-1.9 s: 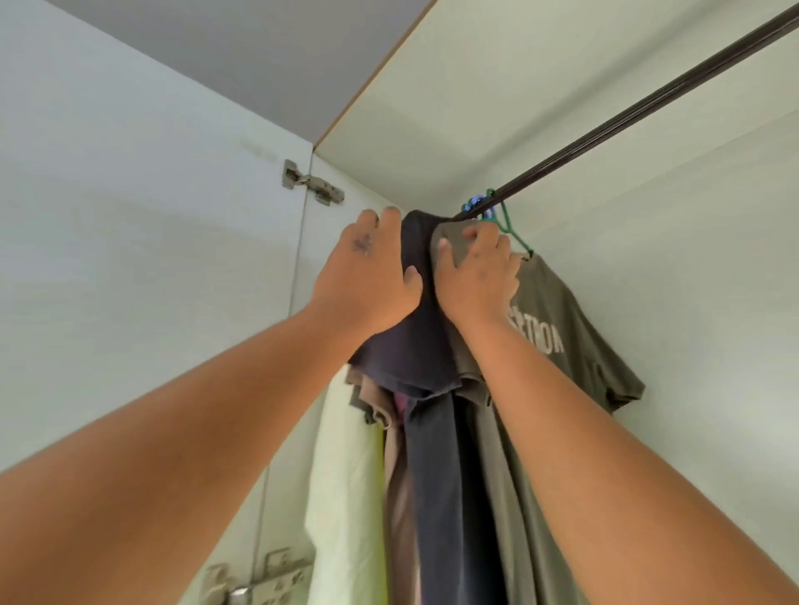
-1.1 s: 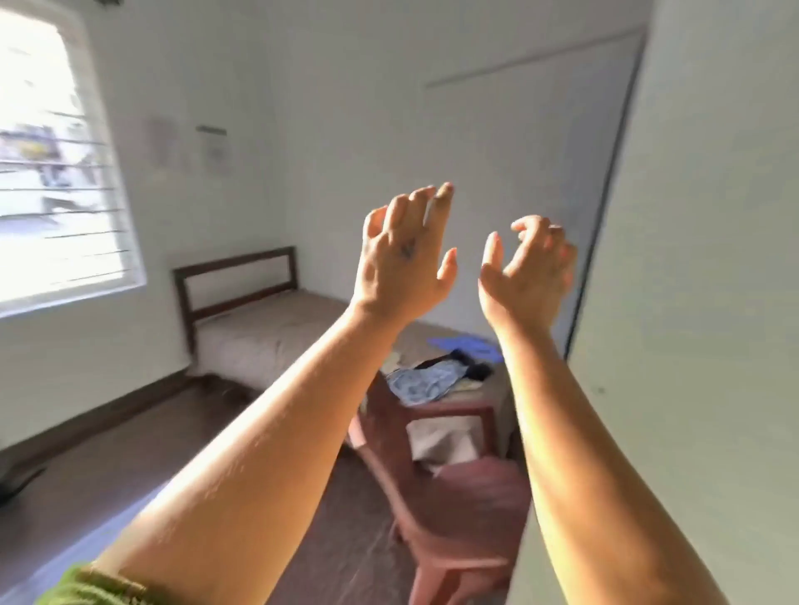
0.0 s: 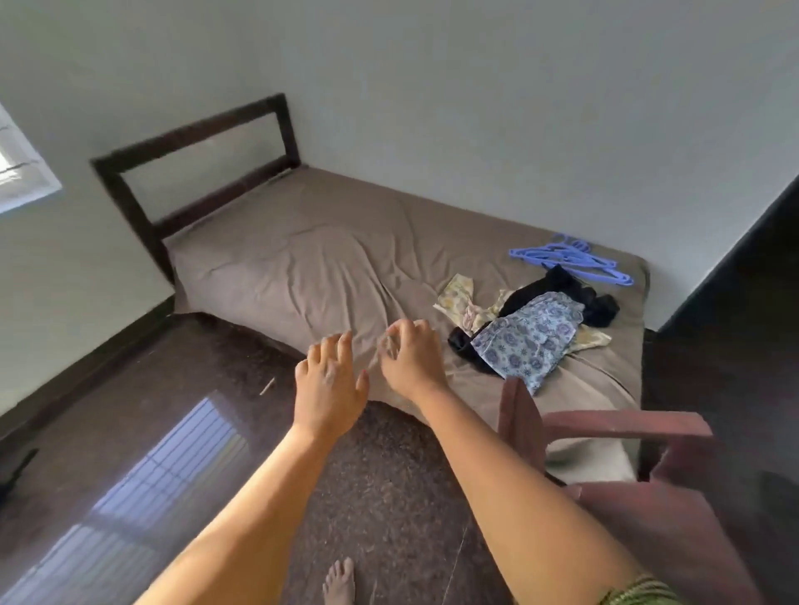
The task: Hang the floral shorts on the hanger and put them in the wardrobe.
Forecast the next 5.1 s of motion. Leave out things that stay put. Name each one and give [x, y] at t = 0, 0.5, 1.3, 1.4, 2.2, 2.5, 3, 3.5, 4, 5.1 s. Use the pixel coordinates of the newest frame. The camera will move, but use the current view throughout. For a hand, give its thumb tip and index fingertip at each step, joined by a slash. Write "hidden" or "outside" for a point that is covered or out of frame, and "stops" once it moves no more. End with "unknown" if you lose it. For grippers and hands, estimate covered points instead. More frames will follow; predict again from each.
blue floral shorts: [529, 338] [529, 338] [532, 332] [526, 305] [457, 193] [455, 201] [457, 211] [458, 180] [450, 154] [463, 103]
left hand: [365, 377]/[346, 339] [456, 320]/[458, 296] [446, 309]/[451, 297] [450, 298]/[450, 288] [445, 118]/[462, 132] [455, 136]/[463, 172] [460, 149]/[452, 167] [438, 134]/[441, 141] [455, 110]/[453, 103] [435, 119]/[422, 123]
right hand: [382, 350]/[390, 336] [461, 350]/[471, 333] [488, 328]/[485, 331] [483, 288]/[484, 286] [465, 171]/[443, 179] [466, 175]/[462, 183] [459, 149]/[454, 156] [460, 134]/[468, 134] [466, 39]/[453, 43] outside

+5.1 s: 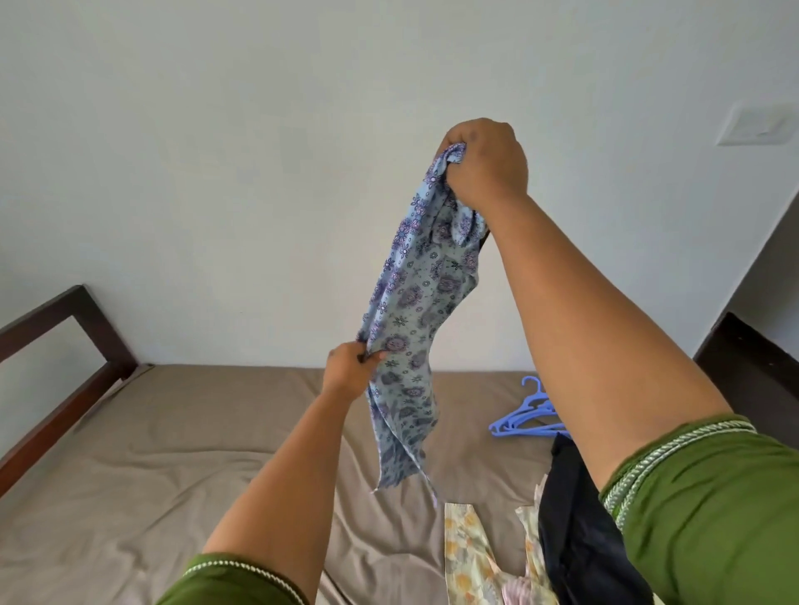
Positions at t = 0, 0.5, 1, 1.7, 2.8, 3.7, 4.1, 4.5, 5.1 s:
blue floral shorts: [412, 306] [400, 350] [374, 336] [410, 381] [432, 376] [435, 413] [493, 444] [552, 461] [533, 481]
blue plastic hanger: [529, 414] [529, 414] [529, 414] [529, 414] [529, 414] [529, 414] [529, 414] [529, 414] [570, 398]
left hand: [385, 352]/[366, 369] [341, 373]/[334, 361] [311, 302]/[342, 291] [380, 305]/[402, 319] [375, 329]/[372, 309] [431, 335]/[409, 339] [496, 383]/[504, 392] [539, 426]/[541, 432] [506, 436]/[486, 423]
right hand: [470, 165]/[438, 151] [510, 194]/[483, 179] [467, 396]/[459, 393] [440, 301]/[432, 324] [467, 327]/[463, 305] [451, 362]/[455, 369] [484, 398]/[487, 388] [582, 454]/[578, 447] [555, 470]/[558, 464]

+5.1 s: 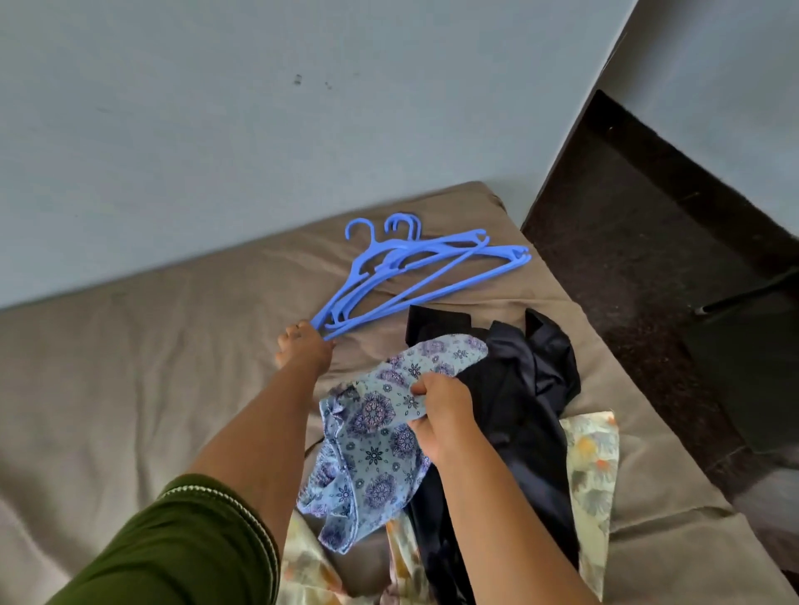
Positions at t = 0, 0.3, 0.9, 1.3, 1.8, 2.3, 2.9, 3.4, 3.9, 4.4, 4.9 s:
blue plastic hanger: [406, 277] [365, 245] hidden hidden hidden hidden hidden hidden hidden hidden hidden
left hand: [333, 338]/[298, 324] [287, 314]/[273, 333] unknown
right hand: [411, 397]/[415, 387] [409, 414]/[414, 398] unknown

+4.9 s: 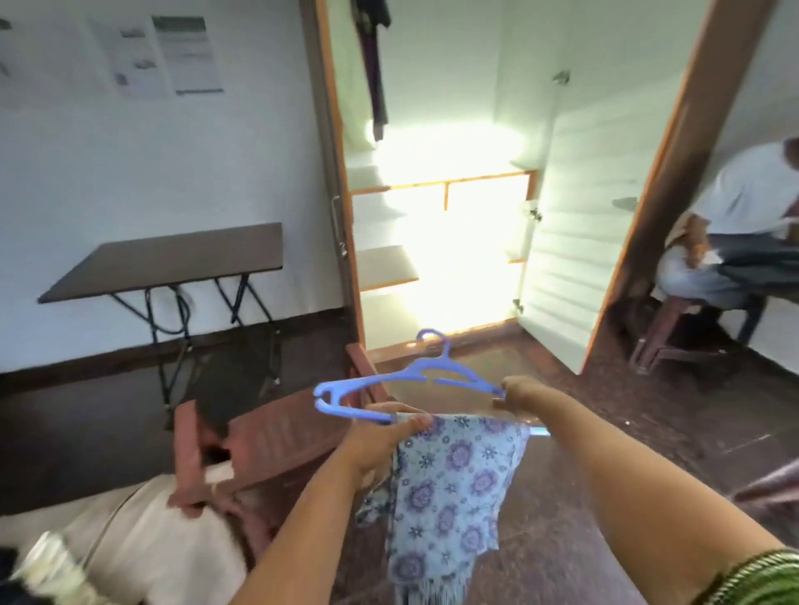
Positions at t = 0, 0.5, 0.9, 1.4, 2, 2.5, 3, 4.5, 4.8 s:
blue floral shorts: [447, 493] [474, 276] [458, 162] [442, 96] [407, 48] [396, 32] [385, 23] outside [400, 11]
blue plastic hanger: [427, 380] [466, 189] [439, 87] [441, 19] outside outside outside outside outside
left hand: [431, 424]/[428, 425] [465, 221]/[464, 223] [446, 109]/[447, 111] [440, 43]/[437, 53] outside outside outside outside [387, 10]/outside
right hand: [487, 400]/[504, 401] [512, 194]/[514, 199] [470, 90]/[474, 84] [443, 60]/[440, 47] outside outside outside [372, 9]/outside [384, 13]/[390, 2]

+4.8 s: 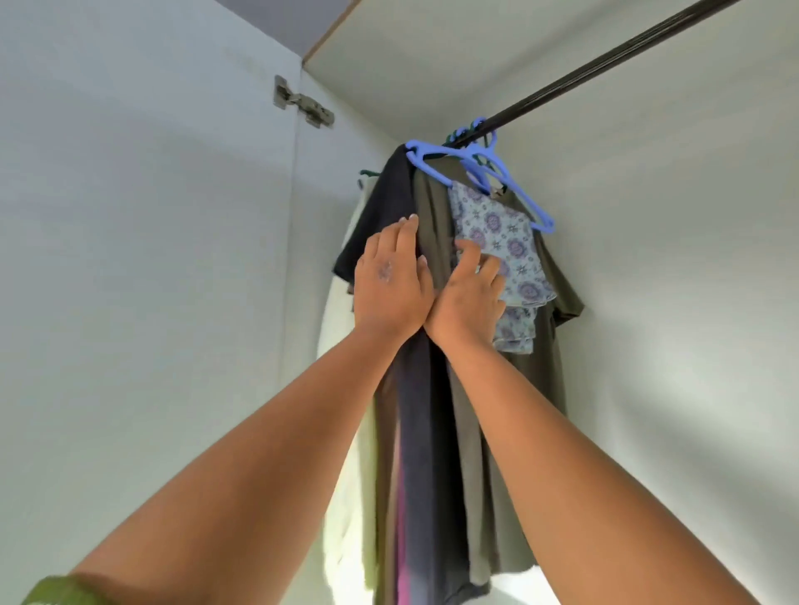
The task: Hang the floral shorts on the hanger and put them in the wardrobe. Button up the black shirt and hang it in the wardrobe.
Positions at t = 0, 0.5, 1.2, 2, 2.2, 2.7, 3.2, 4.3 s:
left hand: [416, 261]/[407, 223] outside unknown
right hand: [427, 270]/[460, 244] outside unknown

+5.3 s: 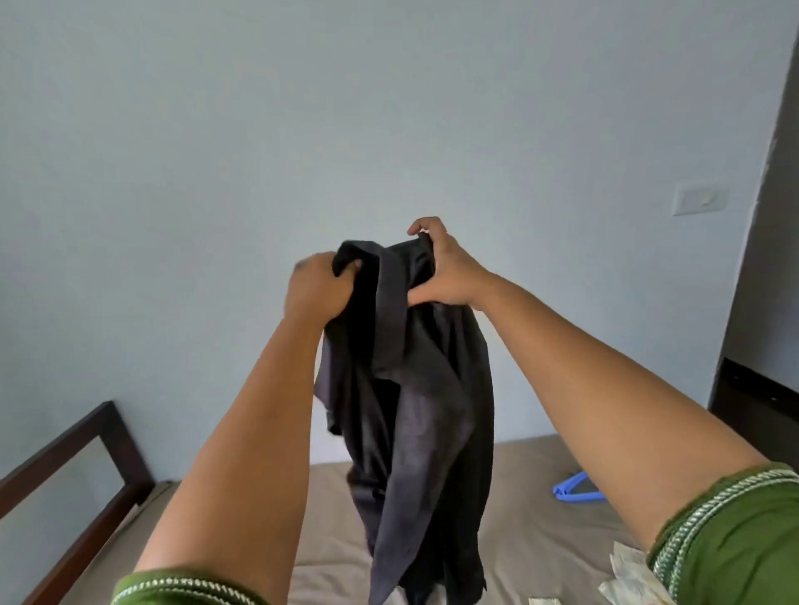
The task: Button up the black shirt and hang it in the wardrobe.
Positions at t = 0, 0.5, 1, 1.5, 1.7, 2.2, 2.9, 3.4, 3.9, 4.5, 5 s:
black button-up shirt: [412, 418] [394, 414] [405, 414] [450, 421] [455, 426] [451, 501] outside outside outside outside outside
left hand: [351, 262]/[347, 277] [361, 239]/[364, 258] [338, 276]/[326, 293] [393, 300]/[380, 301] [398, 288]/[378, 302] [411, 343]/[399, 354] outside outside outside/[446, 602] [445, 591]/[442, 590] [444, 582]/[438, 587]
right hand: [403, 299]/[409, 241] [380, 324]/[407, 257] [405, 284]/[432, 285] [430, 260]/[432, 281] [445, 267]/[444, 288] [457, 355]/[458, 375] outside outside outside/[483, 603] [471, 591]/[476, 577] [464, 586]/[479, 573]

